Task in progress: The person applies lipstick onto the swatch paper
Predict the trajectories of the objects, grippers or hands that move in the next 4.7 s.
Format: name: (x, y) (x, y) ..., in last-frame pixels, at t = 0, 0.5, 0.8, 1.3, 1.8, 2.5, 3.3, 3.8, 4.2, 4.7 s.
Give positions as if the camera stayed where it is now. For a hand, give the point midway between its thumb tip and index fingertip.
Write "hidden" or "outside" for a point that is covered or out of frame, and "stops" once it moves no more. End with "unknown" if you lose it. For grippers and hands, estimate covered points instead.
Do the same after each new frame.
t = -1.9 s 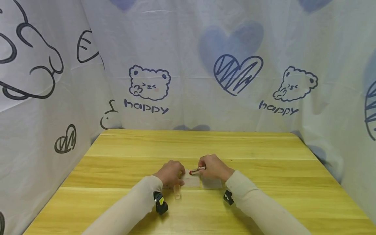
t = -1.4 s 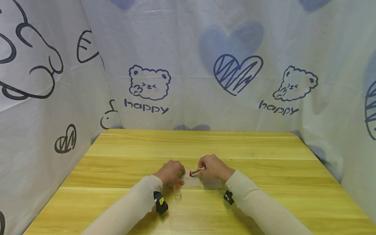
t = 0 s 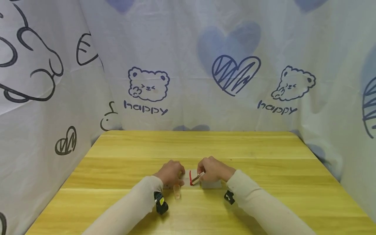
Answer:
red lipstick in a metallic tube: (199, 178) (199, 177) (199, 175) (201, 173) (207, 168) (216, 166) (218, 167) (218, 168) stops
left hand: (183, 176) (184, 175) (184, 176) (185, 175) (188, 172) (199, 173) (203, 180) stops
right hand: (198, 174) (199, 173) (199, 172) (201, 170) (206, 165) (215, 163) (217, 165) stops

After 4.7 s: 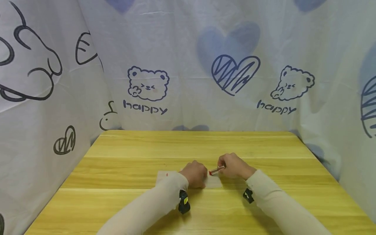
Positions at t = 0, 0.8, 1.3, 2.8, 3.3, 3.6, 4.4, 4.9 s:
red lipstick in a metallic tube: (218, 170) (220, 174) (220, 178) (214, 163) (204, 159) (201, 160) (195, 164) (195, 162)
left hand: (203, 180) (203, 180) (203, 180) (195, 163) (191, 160) stops
right hand: (217, 167) (219, 171) (220, 174) (213, 161) (205, 158) (201, 159) (196, 162) (195, 161)

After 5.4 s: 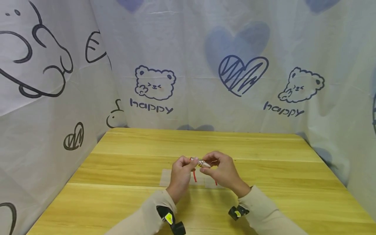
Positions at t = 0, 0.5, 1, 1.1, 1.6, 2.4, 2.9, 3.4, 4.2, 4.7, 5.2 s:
red lipstick in a metallic tube: (201, 163) (204, 165) (208, 168) (209, 169) (210, 172) (209, 173) (205, 175) (203, 176) (202, 175) (201, 177) (202, 179)
clear lipstick cap: (181, 191) (181, 191) (181, 191) (181, 191) (180, 189) (184, 182) (187, 177) (188, 178) (192, 177) stops
left hand: (194, 158) (197, 160) (191, 168) (189, 170) (184, 184) (184, 182) (188, 179) (192, 178) (195, 176) stops
right hand: (199, 162) (202, 164) (206, 168) (207, 169) (207, 172) (207, 172) (203, 174) (200, 173) (199, 172) (199, 175) (198, 176)

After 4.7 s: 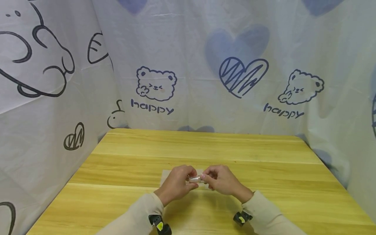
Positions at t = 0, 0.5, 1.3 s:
red lipstick in a metallic tube: (201, 178) (202, 179) (224, 171)
clear lipstick cap: (193, 180) (194, 178) (223, 163)
left hand: (196, 178) (197, 177) (181, 173)
right hand: (199, 175) (198, 176) (218, 168)

